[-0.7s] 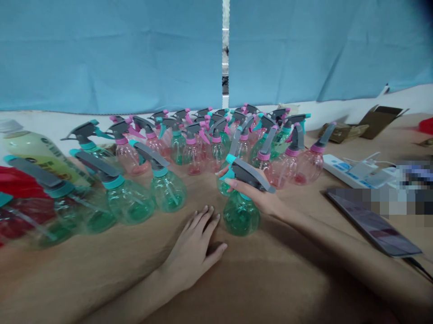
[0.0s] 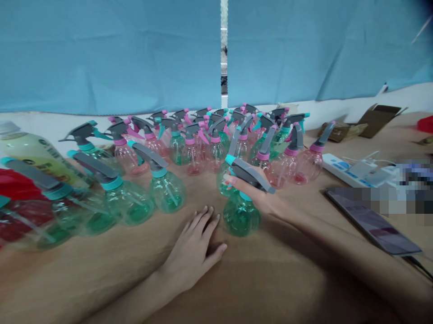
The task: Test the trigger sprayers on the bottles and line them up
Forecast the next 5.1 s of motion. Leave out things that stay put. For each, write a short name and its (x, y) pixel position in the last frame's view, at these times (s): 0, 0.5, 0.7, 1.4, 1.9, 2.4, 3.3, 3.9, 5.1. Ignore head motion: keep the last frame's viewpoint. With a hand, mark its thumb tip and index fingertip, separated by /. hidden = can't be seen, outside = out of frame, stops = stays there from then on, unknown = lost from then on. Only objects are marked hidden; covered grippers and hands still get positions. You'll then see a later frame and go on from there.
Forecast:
right hand: (227, 179)/(230, 182) (227, 183)/(224, 177) (228, 184)/(224, 176) (228, 185)/(223, 168) (227, 185)/(223, 173) (226, 181)/(226, 180) (228, 183)/(225, 177) (228, 185)/(224, 176) (227, 183)/(226, 182)

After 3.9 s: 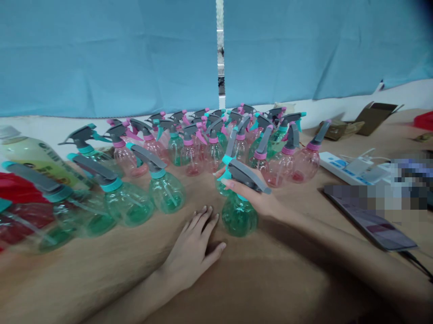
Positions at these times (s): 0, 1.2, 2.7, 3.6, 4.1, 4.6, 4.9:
green spray bottle with grey and teal trigger: (239, 207) (240, 207) (236, 208) (207, 192) (199, 183) stops
right hand: (225, 185)/(221, 176) (224, 182)/(224, 182) (220, 200)/(219, 185) (191, 208)/(211, 181) (183, 191)/(204, 169) (209, 187)/(223, 176) (224, 172)/(237, 164)

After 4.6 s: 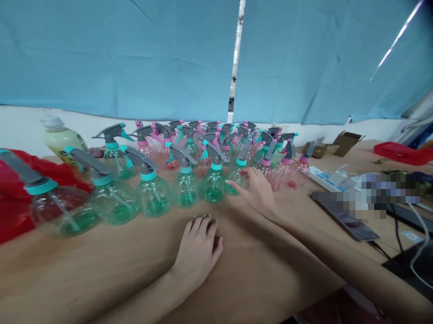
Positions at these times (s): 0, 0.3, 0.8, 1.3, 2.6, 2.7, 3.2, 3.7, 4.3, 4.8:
green spray bottle with grey and teal trigger: (238, 175) (238, 175) (240, 175) (258, 196) (274, 200) (271, 198) (262, 193) (263, 192) stops
left hand: (218, 235)/(219, 224) (217, 235)/(218, 223) (218, 233)/(220, 222) (245, 226)/(232, 198) (241, 232)/(238, 210) stops
right hand: (229, 182)/(238, 175) (240, 171)/(249, 166) (235, 171)/(245, 166) (258, 200)/(252, 181) (266, 184)/(257, 177) (263, 182)/(256, 176) (253, 176)/(253, 177) (254, 174)/(251, 175) (255, 175)/(247, 166) (254, 175)/(248, 165)

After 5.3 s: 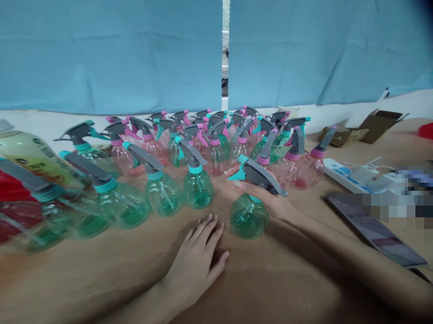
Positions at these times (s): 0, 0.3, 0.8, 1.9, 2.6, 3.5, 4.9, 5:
right hand: (238, 185)/(231, 171) (238, 185)/(232, 174) (240, 183)/(243, 188) (240, 186)/(235, 171) (241, 185)/(239, 180) (242, 180)/(252, 189) (241, 187)/(237, 177) (240, 187)/(236, 177)

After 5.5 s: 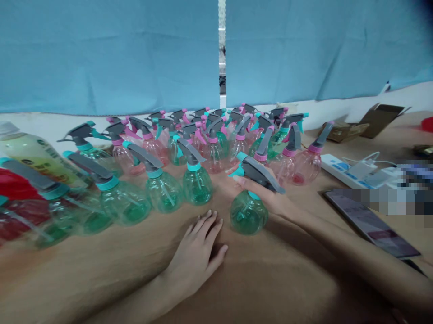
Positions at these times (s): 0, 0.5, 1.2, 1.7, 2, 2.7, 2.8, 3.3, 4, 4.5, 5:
green spray bottle with grey and teal trigger: (249, 205) (249, 205) (248, 206) (248, 206) (248, 205) (248, 205) (248, 205) (248, 206) (250, 207) (230, 185) (225, 178)
left hand: (224, 246)/(222, 222) (224, 246)/(223, 222) (225, 245)/(224, 222) (224, 246)/(223, 221) (224, 245)/(223, 222) (224, 246)/(223, 222) (223, 245)/(223, 222) (223, 245)/(223, 223) (223, 245)/(222, 223) (212, 250)/(215, 228) (213, 251)/(215, 229)
right hand: (238, 180)/(240, 181) (237, 178)/(246, 187) (237, 181)/(231, 173) stops

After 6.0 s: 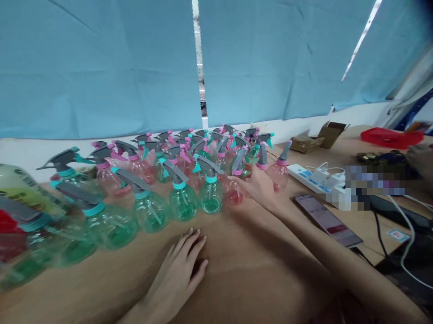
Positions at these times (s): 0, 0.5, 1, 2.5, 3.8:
pink spray bottle with grey and pink trigger: (235, 186) (242, 193) (242, 232) (191, 250) (219, 250)
left hand: (203, 259)/(206, 239) (221, 249)/(225, 236) (243, 225)/(235, 199) (201, 224)/(212, 205) (234, 259)/(202, 203)
right hand: (232, 178)/(244, 167) (237, 184)/(247, 183) (236, 228)/(242, 214) (229, 243)/(220, 226) (214, 240)/(205, 217)

